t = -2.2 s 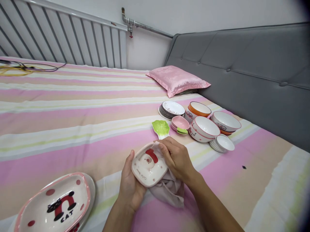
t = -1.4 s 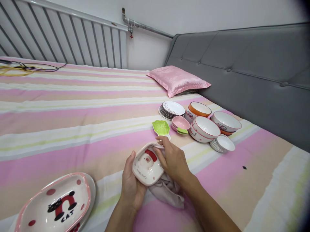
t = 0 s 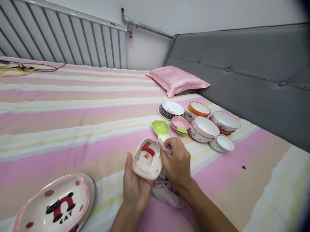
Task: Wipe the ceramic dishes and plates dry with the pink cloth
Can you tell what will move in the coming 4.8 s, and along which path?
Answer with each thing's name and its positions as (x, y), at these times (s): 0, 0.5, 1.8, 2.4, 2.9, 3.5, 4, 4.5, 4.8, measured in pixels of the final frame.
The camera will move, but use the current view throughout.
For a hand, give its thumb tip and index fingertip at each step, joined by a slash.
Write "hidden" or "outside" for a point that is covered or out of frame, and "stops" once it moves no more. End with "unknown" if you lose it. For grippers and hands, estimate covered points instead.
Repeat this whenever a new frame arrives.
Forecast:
white square dish with red-scarf bear: (148, 159) (148, 160) (149, 161) (145, 158) stops
pink cloth: (166, 189) (165, 196) (163, 192) (167, 200) (161, 190) (162, 193) (156, 184) (164, 196) (166, 178)
left hand: (133, 153)/(145, 145) (137, 154)/(148, 145) (138, 155)/(147, 146) (130, 155)/(142, 148) (132, 155)/(140, 148) (131, 155)/(140, 146) (130, 155)/(139, 151) (125, 155)/(139, 147) (128, 153)/(139, 144)
right hand: (167, 148)/(164, 148) (150, 156)/(146, 150) (151, 154)/(145, 148) (149, 172)/(141, 174) (153, 160)/(147, 161) (152, 156)/(145, 153) (149, 170)/(140, 167) (156, 189)/(143, 195) (165, 150)/(157, 145)

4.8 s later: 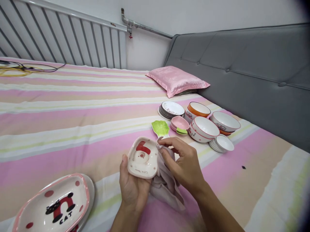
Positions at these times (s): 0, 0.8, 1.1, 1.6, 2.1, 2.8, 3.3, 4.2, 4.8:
white square dish with red-scarf bear: (143, 158) (151, 158) (151, 157) (152, 162) (154, 162) (151, 155) (144, 156) (152, 164) (150, 166)
pink cloth: (166, 179) (170, 201) (169, 199) (171, 178) (170, 202) (165, 202) (168, 197) (170, 166) (169, 191)
left hand: (128, 154)/(139, 144) (138, 156)/(151, 150) (138, 156)/(151, 154) (139, 155)/(153, 147) (142, 157)/(153, 150) (134, 156)/(151, 157) (128, 154)/(141, 144) (141, 154)/(150, 147) (158, 168)/(151, 148)
right hand: (164, 150)/(157, 146) (149, 165)/(141, 164) (153, 174)/(140, 179) (169, 145)/(165, 135) (153, 159)/(140, 152) (151, 182)/(136, 191) (162, 174)/(157, 187) (178, 143)/(173, 130) (167, 163)/(146, 155)

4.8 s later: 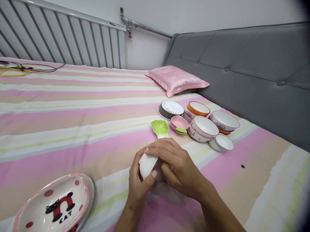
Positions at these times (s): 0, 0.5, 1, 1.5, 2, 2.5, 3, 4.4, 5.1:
white square dish with red-scarf bear: (149, 166) (150, 163) (148, 160) (142, 158) (140, 156) (144, 158) (145, 158) (134, 151) (131, 150)
pink cloth: (167, 189) (165, 181) (164, 180) (160, 179) (160, 187) (162, 182) (161, 182) (156, 188) (152, 197)
left hand: (156, 168)/(149, 147) (156, 171)/(149, 148) (152, 171)/(146, 146) (134, 164)/(133, 145) (132, 160)/(132, 144) (148, 158)/(147, 147) (143, 157)/(145, 153) (127, 153)/(133, 144) (123, 151)/(127, 142)
right hand: (166, 162)/(145, 154) (165, 154)/(150, 147) (162, 152)/(151, 143) (153, 150)/(150, 150) (150, 156)/(148, 157) (157, 154)/(152, 155) (162, 152)/(153, 145) (148, 156)/(150, 158) (162, 179)/(157, 176)

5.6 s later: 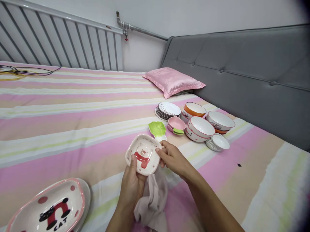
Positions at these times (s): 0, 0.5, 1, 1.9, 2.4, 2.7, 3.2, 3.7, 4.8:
white square dish with red-scarf bear: (143, 155) (169, 145) (173, 144) (178, 141) stops
pink cloth: (153, 201) (153, 201) (153, 201) (160, 211) (188, 231) outside outside outside (266, 175)
pink polka-dot cat dish: (47, 209) (47, 209) (47, 209) (47, 209) (47, 209) (47, 209) (68, 202) (116, 186) (231, 179)
left hand: (136, 153)/(140, 146) (150, 160)/(149, 152) (165, 166)/(160, 157) (185, 178)/(179, 178) (207, 214)/(197, 199) outside/(105, 231) outside/(58, 210) unknown
right hand: (156, 149)/(157, 152) (178, 142)/(176, 145) unknown

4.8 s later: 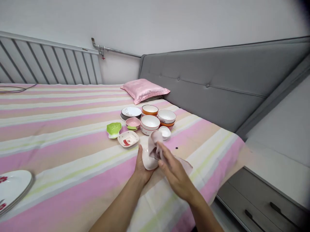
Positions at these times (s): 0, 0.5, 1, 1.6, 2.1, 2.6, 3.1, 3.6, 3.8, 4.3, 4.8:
pink cloth: (161, 150) (164, 162) (173, 161) (174, 148) (191, 151) (181, 153) (173, 147) (188, 152) (178, 155) (174, 153) (181, 152)
pink polka-dot cat dish: (149, 159) (155, 160) (163, 161) (172, 175) (177, 160) (172, 163) (175, 169) (175, 160) (170, 161) (167, 158) (176, 169)
right hand: (161, 162)/(159, 142) (152, 165)/(150, 151) (169, 155)/(165, 145) (174, 151)/(158, 153) (190, 151)/(181, 147) (183, 152)/(179, 143) (178, 146)/(168, 145) (186, 146)/(173, 144) (179, 150)/(172, 144) (176, 153)/(175, 139) (184, 150)/(180, 139)

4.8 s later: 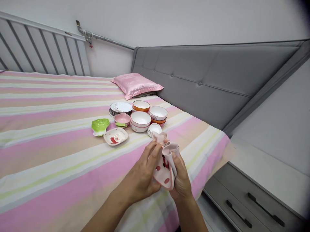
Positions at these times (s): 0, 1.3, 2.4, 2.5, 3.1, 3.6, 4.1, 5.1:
pink cloth: (170, 153) (159, 179) (165, 155) (164, 159) (166, 158) (174, 159) (165, 160) (165, 159)
pink polka-dot cat dish: (164, 170) (170, 171) (137, 151) (135, 150) (133, 148) stops
left hand: (158, 178)/(164, 144) (177, 205)/(164, 144) (124, 149)/(144, 143) (123, 147)/(142, 141) (123, 146)/(138, 141) (122, 145)/(136, 140) (121, 145)/(135, 140) (124, 144)/(135, 138)
right hand: (172, 151)/(169, 139) (167, 150)/(163, 150) (179, 148)/(181, 143) (183, 149)/(187, 145) (188, 155)/(186, 148) (150, 161)/(156, 153) (166, 155)/(162, 150) (180, 156)/(177, 154)

